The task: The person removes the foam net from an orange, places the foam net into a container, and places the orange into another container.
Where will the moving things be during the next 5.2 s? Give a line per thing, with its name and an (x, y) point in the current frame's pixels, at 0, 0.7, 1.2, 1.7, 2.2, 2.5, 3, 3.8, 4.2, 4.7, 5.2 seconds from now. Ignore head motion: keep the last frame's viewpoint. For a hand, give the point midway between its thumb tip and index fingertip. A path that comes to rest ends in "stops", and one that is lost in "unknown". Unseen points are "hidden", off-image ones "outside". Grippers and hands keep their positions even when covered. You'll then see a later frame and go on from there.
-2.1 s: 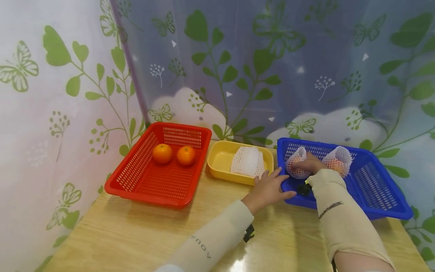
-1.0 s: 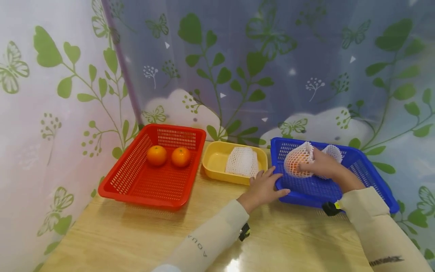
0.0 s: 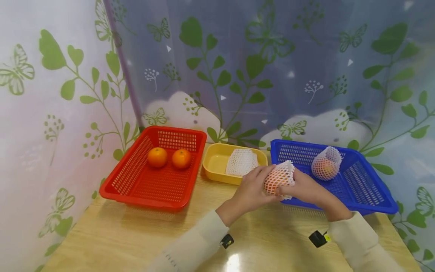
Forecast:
orange: (277, 182) (253, 201) (245, 214) stops
white foam net: (279, 179) (254, 198) (246, 211) stops
left hand: (275, 179) (251, 195) (245, 207) (247, 204) stops
right hand: (274, 179) (256, 197) (249, 208) (249, 208) (249, 203) (245, 204) (246, 205) (247, 202) (246, 203) (244, 207) (245, 202)

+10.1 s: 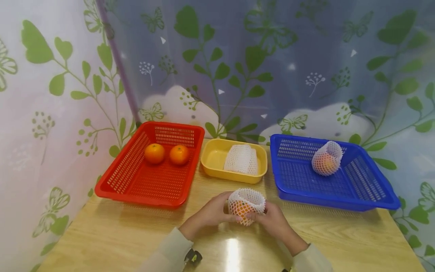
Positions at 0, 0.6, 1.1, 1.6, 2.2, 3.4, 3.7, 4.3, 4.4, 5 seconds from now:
white foam net: (246, 205) (244, 203) (241, 201) (243, 201) (242, 198) (242, 197) stops
right hand: (246, 205) (243, 204) (241, 204) (243, 206) (243, 201) (245, 200) (245, 196) (242, 202) stops

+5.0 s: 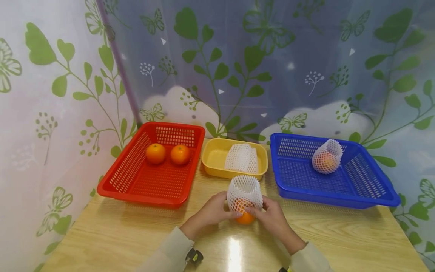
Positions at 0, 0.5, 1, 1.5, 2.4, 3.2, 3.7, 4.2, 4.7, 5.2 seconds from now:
orange: (244, 212) (244, 213) (245, 213) (244, 215) (242, 216) (242, 217) (241, 217) (242, 218) (242, 219) (242, 222)
white foam net: (245, 193) (247, 192) (247, 192) (248, 189) (253, 165) (245, 151) (246, 154) (248, 155) stops
left hand: (240, 200) (237, 199) (241, 199) (245, 203) (242, 206) (242, 209) (242, 209) (242, 209) (243, 211) (247, 212)
right hand: (245, 200) (245, 199) (246, 199) (247, 195) (250, 172) (254, 149) (254, 151) (240, 161) (238, 165) (241, 164)

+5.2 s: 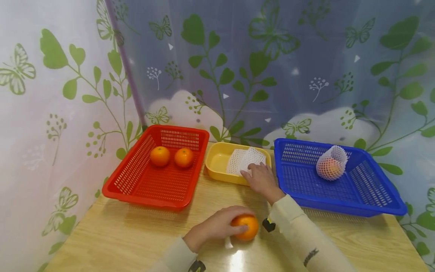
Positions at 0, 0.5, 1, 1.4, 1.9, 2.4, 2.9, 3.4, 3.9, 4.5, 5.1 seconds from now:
orange: (245, 227) (237, 228) (219, 235) (209, 224) (193, 157) (162, 134) (139, 137) (165, 131) (185, 146) (185, 159) (185, 163)
left hand: (250, 217) (243, 223) (226, 229) (213, 211) (190, 147) (161, 133) (136, 138) (168, 127) (192, 144) (193, 159) (193, 161)
right hand: (244, 168) (228, 163) (203, 169) (197, 177) stops

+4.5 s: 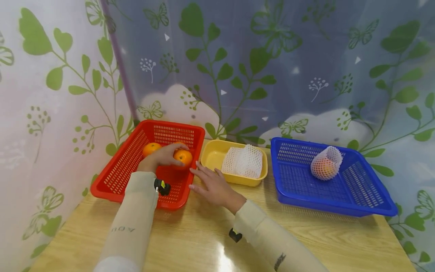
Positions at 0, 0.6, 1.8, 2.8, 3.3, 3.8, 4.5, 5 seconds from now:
orange: (181, 157) (181, 157) (177, 146) stops
left hand: (188, 157) (188, 159) (185, 146) (187, 142) (204, 131) (239, 137) (280, 162) (289, 173)

